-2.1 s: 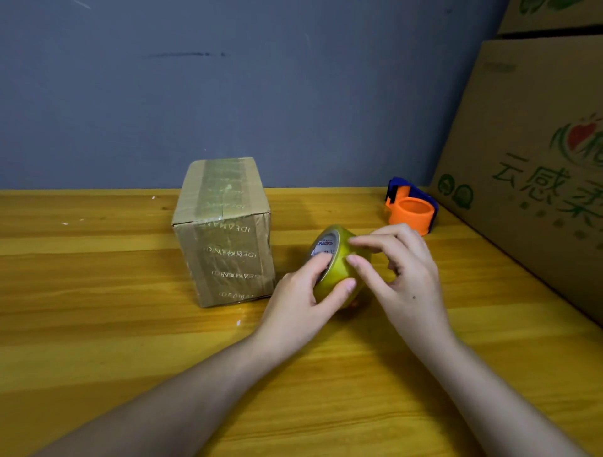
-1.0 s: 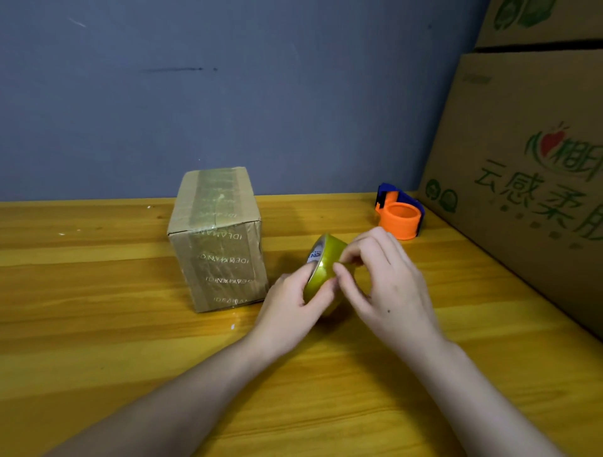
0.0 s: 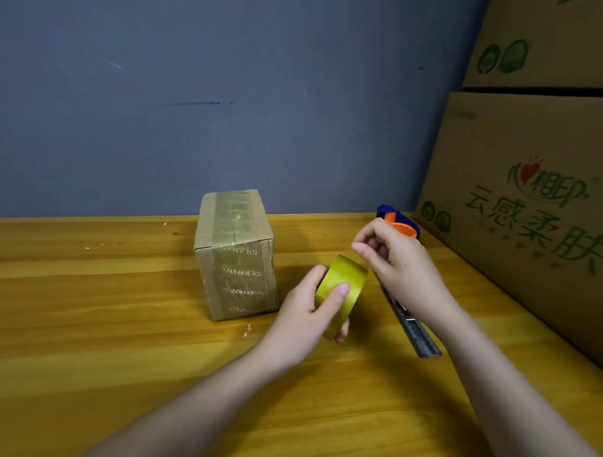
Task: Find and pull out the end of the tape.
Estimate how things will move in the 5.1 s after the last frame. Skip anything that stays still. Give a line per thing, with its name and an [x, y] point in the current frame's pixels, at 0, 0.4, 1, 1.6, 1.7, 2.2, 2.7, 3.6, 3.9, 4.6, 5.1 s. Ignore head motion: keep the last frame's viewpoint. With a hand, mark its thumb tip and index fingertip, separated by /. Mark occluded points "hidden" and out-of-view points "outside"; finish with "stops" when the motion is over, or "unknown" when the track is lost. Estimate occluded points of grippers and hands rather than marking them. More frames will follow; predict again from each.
yellowish roll of packing tape: [340, 293] [336, 289] [327, 310] [316, 306] [317, 305] [327, 302] [332, 300] [326, 300] [324, 300] [318, 305] [318, 304]
left hand: [353, 283]/[350, 294] [348, 273]/[341, 283] [337, 274]/[341, 285] [330, 265]/[329, 277] [329, 264]/[330, 276] [325, 212]/[309, 202] [332, 217]/[329, 214] [326, 202]/[322, 215] stops
right hand: [351, 245]/[355, 245] [348, 234]/[353, 235] [335, 208]/[343, 210] [328, 205]/[331, 205] [325, 202]/[329, 203] [327, 197]/[332, 198] [330, 203]/[333, 183] [345, 210]/[352, 190] [344, 210]/[362, 194] [346, 210]/[362, 196] [348, 214]/[348, 212]

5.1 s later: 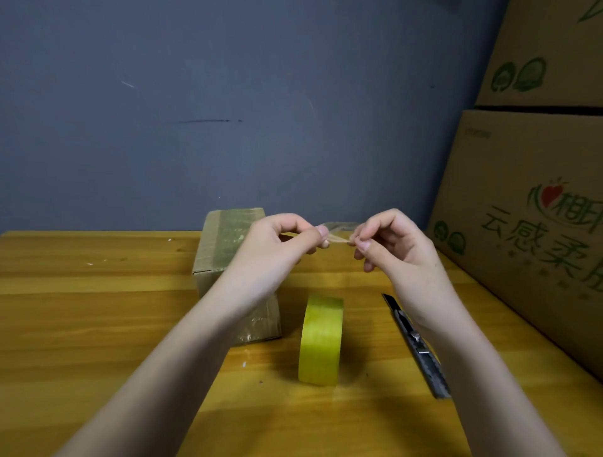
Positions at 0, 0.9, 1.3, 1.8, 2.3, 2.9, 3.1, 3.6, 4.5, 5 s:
left hand: [327, 226]/[330, 245] [331, 221]/[333, 245] [313, 211]/[295, 232] [325, 226]/[321, 209] [341, 240]/[345, 230] [336, 238]/[330, 246] [323, 233]/[328, 238] [334, 244]/[336, 253] [327, 245]/[306, 260] [356, 323]/[356, 326]
right hand: [355, 240]/[356, 239] [346, 239]/[344, 237] [343, 238]/[342, 238] [346, 239]/[344, 237] [344, 239]/[344, 236] [346, 239]/[345, 237] [350, 238]/[351, 235] [350, 240]/[351, 227] [349, 240]/[347, 244] [345, 241]/[344, 246]

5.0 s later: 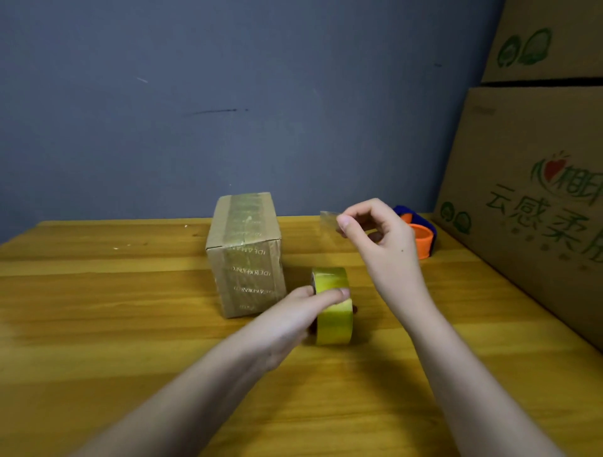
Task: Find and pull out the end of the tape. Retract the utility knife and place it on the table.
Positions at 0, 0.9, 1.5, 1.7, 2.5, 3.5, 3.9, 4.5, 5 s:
yellowish roll of packing tape: [332, 306] [331, 287] [321, 276] [320, 275] [310, 272] [342, 315] [339, 314] [347, 288] [354, 243]
left hand: [353, 291]/[355, 295] [342, 282]/[352, 287] [340, 284]/[336, 293] [339, 285]/[334, 294] [357, 304]/[354, 268] [352, 367]/[341, 333] [363, 364]/[342, 329] [369, 312]/[366, 285] [368, 257]/[366, 236]
right hand: [341, 215]/[341, 220] [350, 225]/[347, 234] [333, 238]/[330, 249] [332, 241]/[334, 245] [316, 232]/[311, 225] [332, 234]/[301, 264] [329, 235]/[304, 281] [387, 224]/[358, 243] [376, 235]/[378, 222]

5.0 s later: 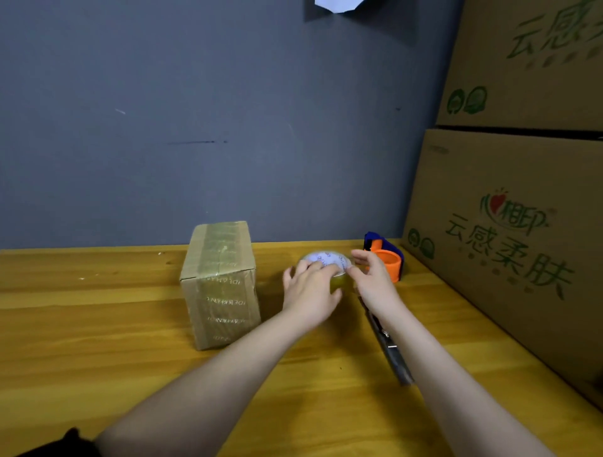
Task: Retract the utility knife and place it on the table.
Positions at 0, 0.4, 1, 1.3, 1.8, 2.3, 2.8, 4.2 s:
black and silver utility knife: [386, 341] [386, 341] [386, 341] [386, 341] [389, 347] [370, 307] [306, 293] [311, 305]
left hand: [340, 284]/[338, 263] [343, 282]/[343, 263] [348, 289]/[342, 263] [371, 326]/[372, 309] [387, 333]/[386, 315] [365, 312]/[358, 295] [313, 323]/[316, 331] [323, 352]/[299, 282]
right hand: [347, 262]/[349, 249] [349, 264]/[354, 251] [361, 270]/[359, 261] [389, 298]/[386, 307] [380, 331]/[377, 318] [367, 302]/[375, 276] [306, 281]/[291, 281] [301, 308]/[292, 289]

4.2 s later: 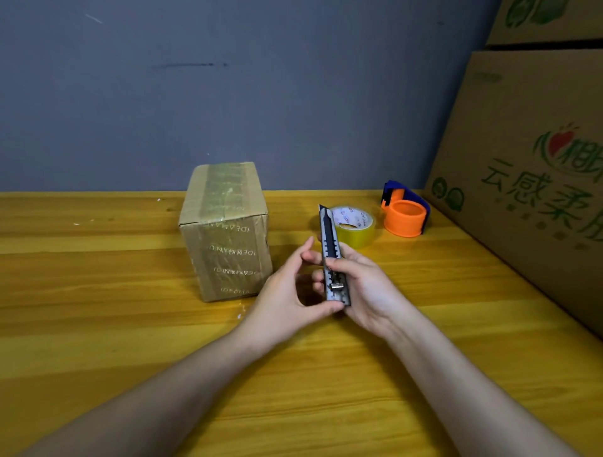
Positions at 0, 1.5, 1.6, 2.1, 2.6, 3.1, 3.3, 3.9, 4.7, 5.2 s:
black and silver utility knife: [333, 257] [326, 255] [325, 255] [325, 254] [324, 251] [328, 244] [328, 245] [311, 243] stops
left hand: [344, 309]/[318, 232] [337, 303]/[317, 232] [338, 302]/[318, 232] [338, 302]/[316, 232] [325, 294]/[316, 235] [331, 287]/[309, 236] [331, 286]/[317, 234] [314, 275]/[306, 241] [306, 265]/[307, 247] [311, 269]/[312, 236]
right hand: [320, 261]/[309, 240] [317, 262]/[308, 246] [316, 260]/[308, 246] [314, 266]/[305, 243] [312, 269]/[305, 245] [316, 262]/[315, 246] [322, 256]/[319, 250] [309, 241]/[320, 247] [316, 249]/[315, 247] [325, 241]/[324, 231]

